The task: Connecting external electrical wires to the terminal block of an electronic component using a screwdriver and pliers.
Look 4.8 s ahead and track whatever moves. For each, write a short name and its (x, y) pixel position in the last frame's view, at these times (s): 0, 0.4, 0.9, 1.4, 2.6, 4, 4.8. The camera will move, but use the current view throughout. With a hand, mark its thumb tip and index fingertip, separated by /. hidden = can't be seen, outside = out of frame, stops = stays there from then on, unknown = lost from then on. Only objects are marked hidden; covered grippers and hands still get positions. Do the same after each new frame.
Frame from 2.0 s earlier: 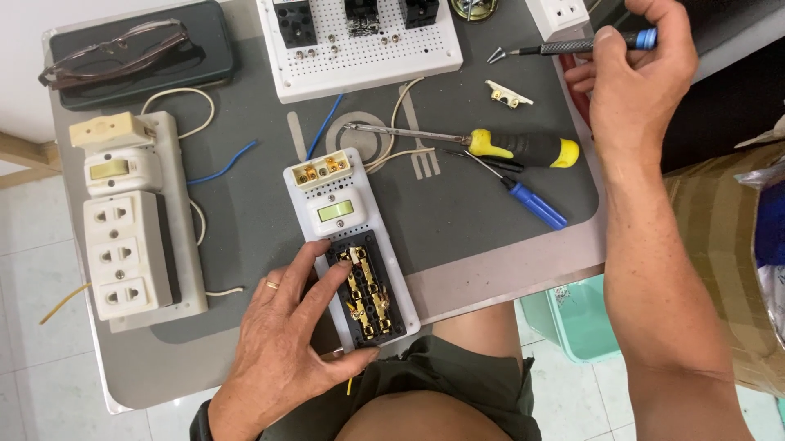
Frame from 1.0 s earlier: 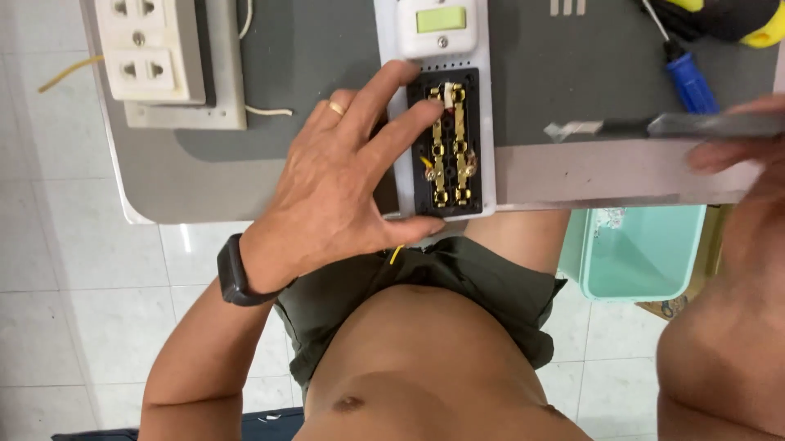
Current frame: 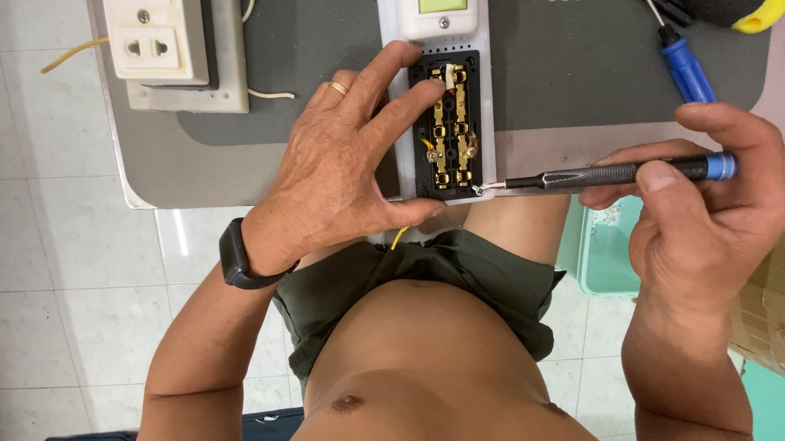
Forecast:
black precision screwdriver with blue cap: (611, 175) (611, 185) (597, 186) (590, 198) (556, 220) (531, 211) (544, 208)
left hand: (456, 204)/(437, 87) (455, 202)/(437, 86) (457, 203)/(438, 86) (457, 204)/(440, 85) (449, 204)/(436, 89) (437, 223)/(414, 61) (452, 227)/(413, 45)
right hand: (651, 171)/(689, 114) (650, 181)/(690, 127) (632, 181)/(659, 144) (621, 205)/(665, 177) (578, 237)/(560, 190) (568, 247)/(549, 227) (535, 229)/(602, 203)

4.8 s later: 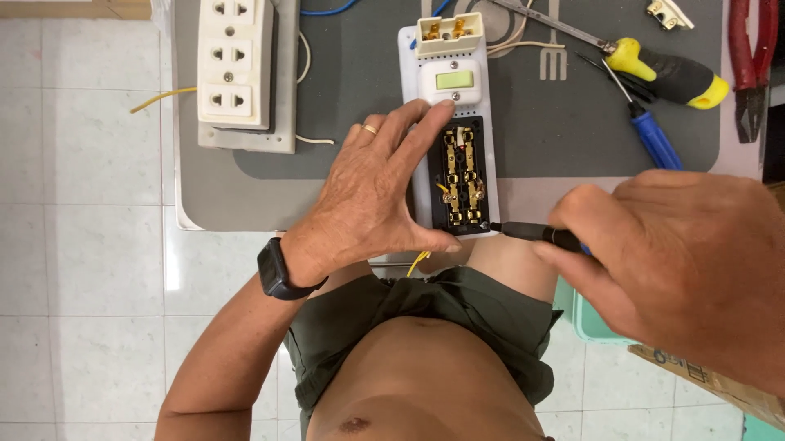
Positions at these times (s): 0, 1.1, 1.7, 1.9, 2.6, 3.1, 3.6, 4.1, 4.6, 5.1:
black precision screwdriver with blue cap: (546, 235) (546, 237) (567, 228) (556, 240) (547, 240) (691, 106) outside outside (690, 93) (629, 182)
white switch board with open black socket base: (451, 130) (461, 129) (459, 130) (458, 128) (458, 136) (467, 132) (468, 124) (457, 131) (458, 112) (458, 115)
small silver screw: hidden hidden hidden hidden hidden outside outside outside (577, 92) (507, 190)
left hand: (466, 253)/(442, 107) (453, 238)/(463, 116) (467, 250)/(453, 109) (464, 248)/(451, 109) (475, 245)/(450, 113) (468, 242)/(458, 114) (467, 238)/(456, 108) (444, 248)/(446, 121) (460, 240)/(439, 105) (456, 251)/(431, 104)
right hand: (539, 253)/(593, 232) (577, 260)/(567, 256) (536, 247)/(605, 221) (545, 253)/(559, 222) (541, 250)/(581, 232) (534, 263)/(542, 256) outside outside unknown

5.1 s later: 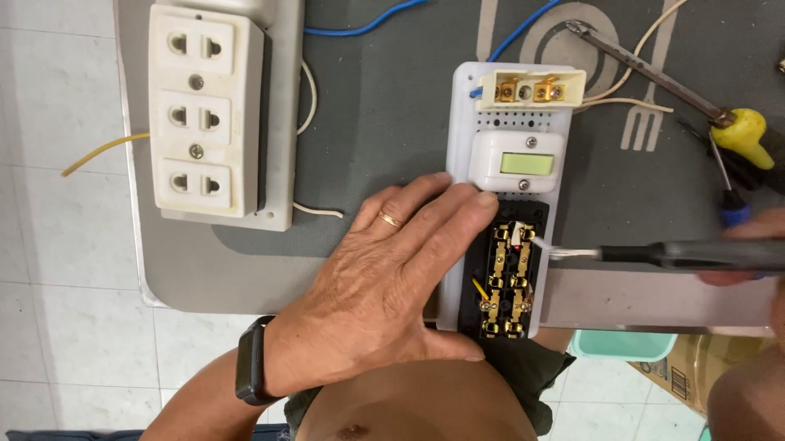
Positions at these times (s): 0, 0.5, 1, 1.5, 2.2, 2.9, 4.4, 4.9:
black precision screwdriver with blue cap: (687, 255) (651, 219) (651, 224) (658, 261) (618, 245) (579, 253) hidden hidden
white switch board with open black socket base: (510, 202) (509, 201) (510, 201) (507, 204) (503, 226) (501, 243) (504, 248) (503, 249)
small silver screw: (541, 245) (497, 223) (498, 218) (500, 227) (479, 272) (480, 290) hidden hidden
left hand: (482, 362)/(481, 201) (479, 362)/(483, 197) (480, 359)/(486, 204) (477, 358)/(487, 203) (477, 346)/(488, 211) (477, 345)/(482, 221) (476, 342)/(489, 231) (475, 341)/(486, 230)
right hand: (738, 282)/(707, 255) (727, 202)/(717, 160) (692, 214)/(706, 173) (650, 265)/(680, 195) (540, 222)/(605, 205) (522, 237)/(655, 275) unknown

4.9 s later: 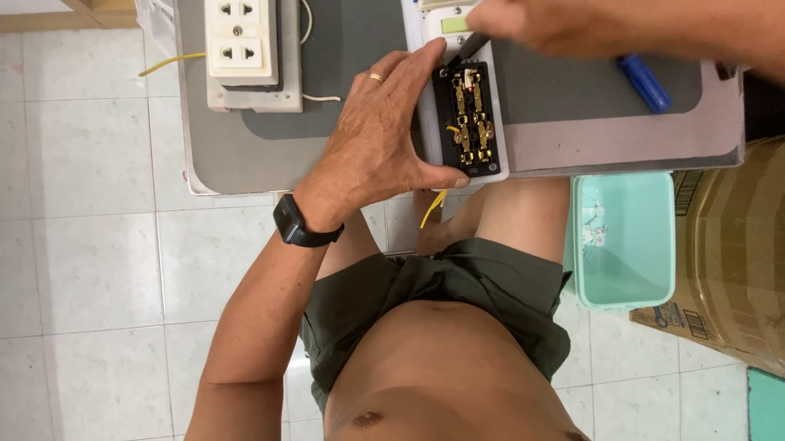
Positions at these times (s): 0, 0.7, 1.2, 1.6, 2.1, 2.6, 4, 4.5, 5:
white switch board with open black socket base: (459, 81) (451, 83) (444, 77) (444, 79) (449, 77) (451, 75) (461, 83) (459, 63) (458, 77)
left hand: (460, 184)/(438, 43) (462, 193)/(432, 47) (458, 190)/(428, 42) (460, 190)/(429, 45) (461, 186)/(436, 49) (464, 172)/(432, 101) (477, 88)/(425, 68) (476, 80)/(423, 77) (481, 68)/(429, 66)

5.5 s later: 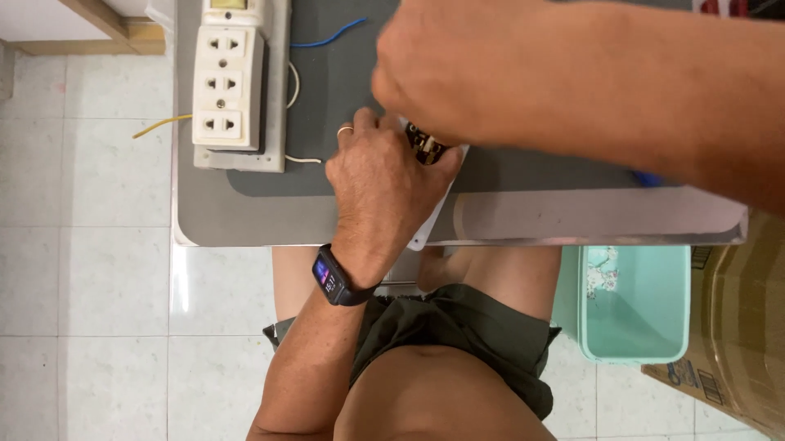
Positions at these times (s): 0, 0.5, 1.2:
black precision screwdriver with blue cap: hidden (477, 212) (438, 227)
left hand: (450, 149)/(400, 153) (449, 140)/(391, 140) (435, 139)/(395, 115)
right hand: (490, 81)/(498, 111) (500, 201)/(559, 207) (459, 208)/(506, 225)

